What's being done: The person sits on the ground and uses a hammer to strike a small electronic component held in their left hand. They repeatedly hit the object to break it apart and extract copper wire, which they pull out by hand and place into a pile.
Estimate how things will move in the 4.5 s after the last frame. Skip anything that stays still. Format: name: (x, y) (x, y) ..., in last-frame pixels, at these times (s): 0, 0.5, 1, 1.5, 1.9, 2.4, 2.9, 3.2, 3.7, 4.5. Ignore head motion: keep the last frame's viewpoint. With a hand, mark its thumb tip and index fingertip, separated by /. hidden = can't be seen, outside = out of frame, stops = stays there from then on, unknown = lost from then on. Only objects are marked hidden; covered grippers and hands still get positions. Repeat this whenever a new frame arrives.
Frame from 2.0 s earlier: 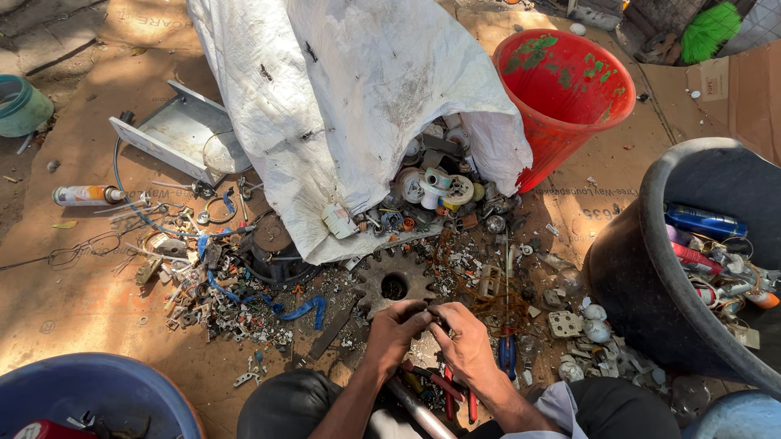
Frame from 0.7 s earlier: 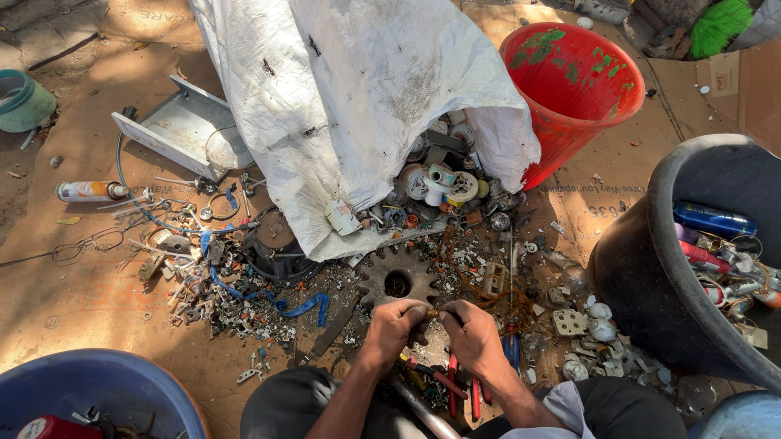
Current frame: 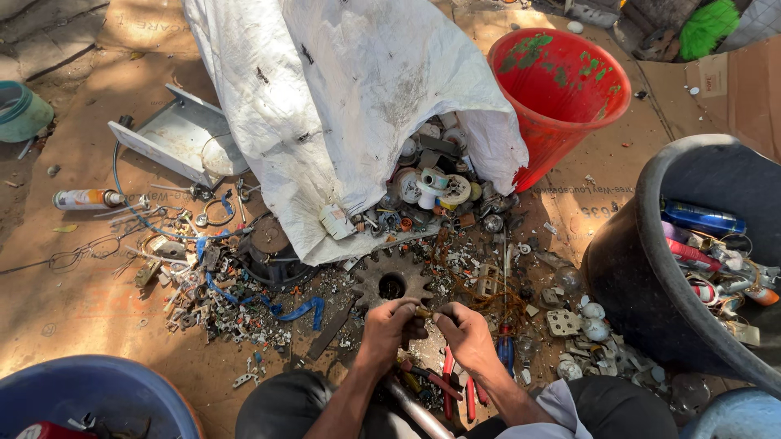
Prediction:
metal-handled hammer: (409, 405) (409, 405) (409, 405) (409, 405) (409, 405) (409, 405) (401, 399) (439, 338) (430, 326) (425, 326)
small copper-wound electronic component: (423, 313) (423, 313) (422, 311) (419, 312) (420, 309) (412, 309) (388, 312) (389, 304) (384, 309) (385, 314)
left hand: (413, 307)/(423, 309) (415, 309)/(418, 316) (412, 306)/(415, 312) (410, 305)/(412, 308) (408, 305)/(412, 307) (397, 302)/(394, 305) (384, 305)/(379, 313) (382, 303)/(377, 310) (374, 305)/(370, 305) (379, 318)/(375, 310)
right hand: (437, 316)/(436, 318) (435, 316)/(436, 315) (433, 316)/(434, 307) (436, 316)/(436, 315) (441, 316)/(442, 318) (440, 318)/(441, 306) (409, 421)/(412, 401) (447, 378)/(449, 354) (433, 348)/(436, 317) (429, 351)/(432, 325)

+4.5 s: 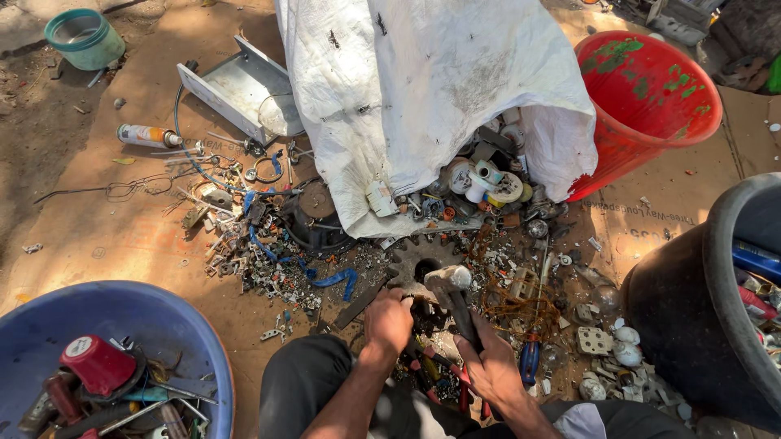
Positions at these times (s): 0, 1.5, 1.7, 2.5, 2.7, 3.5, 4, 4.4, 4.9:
metal-handled hammer: (461, 315) (462, 318) (465, 320) (458, 313) (454, 316) (462, 318) (462, 313) (463, 316) (463, 342)
left hand: (408, 300)/(404, 292) (406, 312)/(414, 306) (407, 305)/(412, 303) (405, 297)/(403, 302) (406, 297)/(404, 302) (406, 300)/(405, 301) (407, 305)/(411, 310) (402, 309)/(412, 308) (420, 304)/(415, 291)
right hand: (457, 340)/(462, 316) (459, 341)/(462, 315) (460, 341)/(465, 314) (452, 335)/(457, 311) (451, 330)/(457, 309) (455, 332)/(459, 309) (459, 334)/(465, 307) (457, 337)/(465, 310) (459, 368)/(461, 350)

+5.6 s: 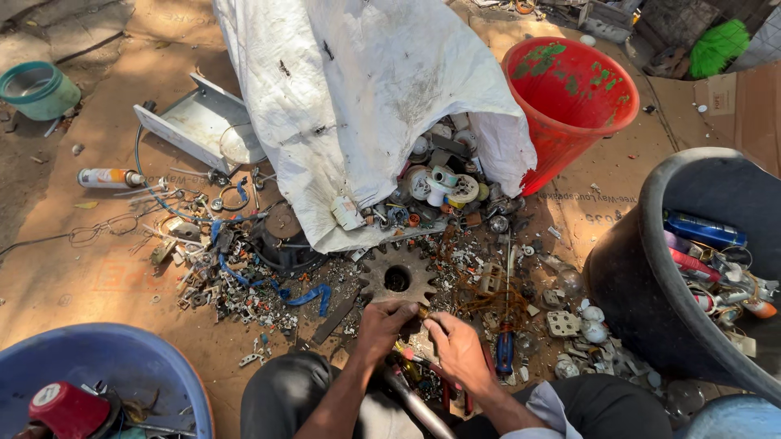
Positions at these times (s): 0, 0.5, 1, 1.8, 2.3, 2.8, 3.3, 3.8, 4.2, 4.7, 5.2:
small copper-wound electronic component: (421, 312) (409, 315) (313, 274) (413, 290) (393, 288) (308, 270) (394, 286) (380, 282) (356, 271) (414, 295) (321, 272)
bunch of thin copper wire strands: hidden hidden (418, 301) (431, 303) (432, 297) (453, 279) (486, 300) (426, 290) (480, 287) (428, 304) (519, 301)
left hand: (414, 308)/(417, 311) (389, 292)/(399, 299) (296, 274)/(310, 272) (401, 283)/(412, 291) (387, 279)/(392, 289) (309, 266)/(322, 271) (381, 276)/(386, 279) (370, 275)/(378, 284) (347, 266)/(354, 275) (396, 282)/(402, 293) (308, 268)/(318, 275)
right hand: (428, 322)/(428, 314) (419, 344)/(424, 347) (493, 323)/(489, 318) (438, 312)/(435, 316) (459, 300)/(459, 302) (527, 288)/(526, 287) (506, 282)/(500, 279) (457, 295)/(454, 295) (553, 277)/(556, 269) (437, 301)/(434, 303) (577, 277)/(580, 272)

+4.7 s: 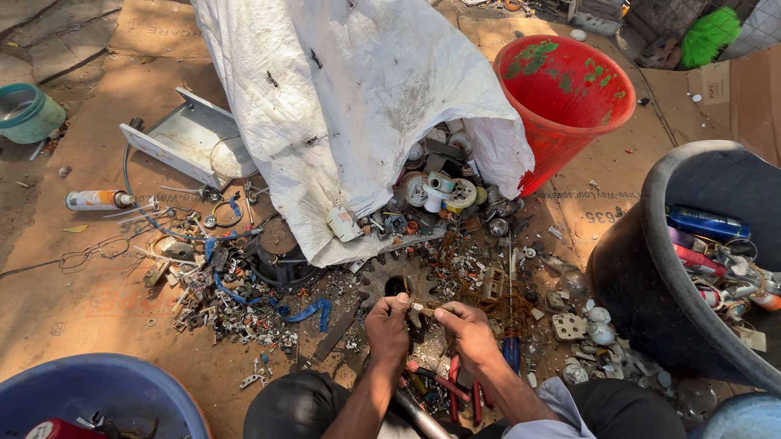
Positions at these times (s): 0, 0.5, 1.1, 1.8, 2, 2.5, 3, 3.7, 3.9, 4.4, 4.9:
metal-handled hammer: (415, 411) (415, 411) (415, 411) (415, 411) (415, 411) (415, 411) (429, 400) (422, 335) (417, 327) (421, 333) (435, 331)
small copper-wound electronic component: (416, 306) (321, 286) (227, 314) (428, 328) (432, 345) (394, 321) (383, 313) (380, 310) (376, 312) (376, 318) (377, 322)
bunch of thin copper wire strands: (432, 312) (524, 306) (508, 302) (482, 313) stops
left hand: (397, 293)/(404, 304) (308, 282)/(318, 289) (238, 294)/(228, 298) (417, 310)/(430, 312) (408, 313)/(419, 312) (383, 322)/(380, 324) (375, 308)/(369, 321) (369, 310)/(359, 317) (365, 313)/(359, 316) (364, 316)/(360, 327) (363, 320)/(359, 327)
right hand: (440, 311)/(437, 312) (584, 281)/(586, 276) (537, 283)/(533, 283) (489, 330)/(485, 306) (443, 366)/(443, 341) (434, 378)/(442, 357) (429, 435)/(433, 414) (414, 362)/(420, 338) (419, 356)/(427, 329) (423, 360)/(427, 337) (434, 363)/(442, 342)

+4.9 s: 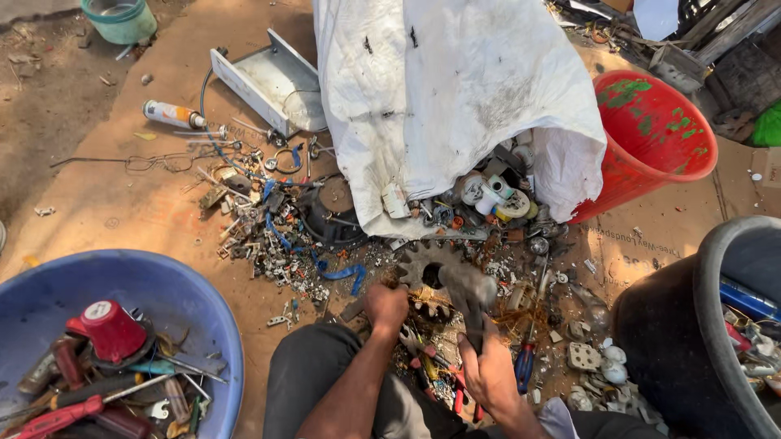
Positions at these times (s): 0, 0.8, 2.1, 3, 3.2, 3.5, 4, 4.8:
metal-handled hammer: (472, 317) (468, 320) (480, 314) (440, 382) (443, 392) stops
small copper-wound electronic component: (414, 295) (420, 287) (432, 288) (458, 294) (468, 307) (482, 309) (478, 302) (473, 305)
left hand: (402, 290)/(395, 295) (421, 296)/(409, 280) (420, 295)/(423, 284) (450, 299)/(455, 291) (463, 310)/(467, 304) (476, 319)/(477, 303) (470, 298)/(471, 296) (473, 305)/(470, 299)
right hand: (466, 345)/(476, 329) (465, 345)/(469, 330) (476, 339)/(486, 320) (448, 410)/(451, 393) (493, 352)/(496, 337) (490, 316)/(486, 305) (491, 309)/(483, 298) (482, 310)/(477, 301)

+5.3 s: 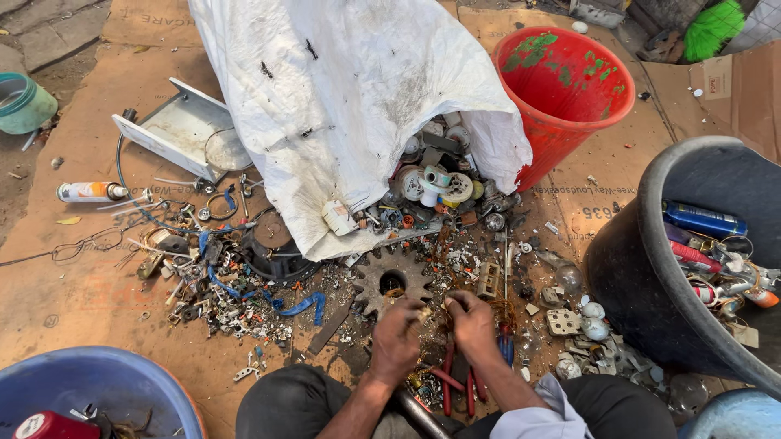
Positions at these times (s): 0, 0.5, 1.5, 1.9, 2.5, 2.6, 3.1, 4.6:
left hand: (423, 314)/(422, 311) (417, 309)/(418, 305) (407, 303)/(415, 303) (408, 300)/(410, 301) (416, 303)/(419, 303) (415, 301)/(418, 299) (417, 308)/(418, 304) (418, 311)/(417, 308)
right hand: (449, 301)/(446, 296) (436, 308)/(434, 306) (430, 319)/(424, 311) (431, 319)/(429, 300) (434, 312)/(429, 299) (432, 314)/(428, 301) (429, 314)/(425, 306) (438, 305)/(435, 298)

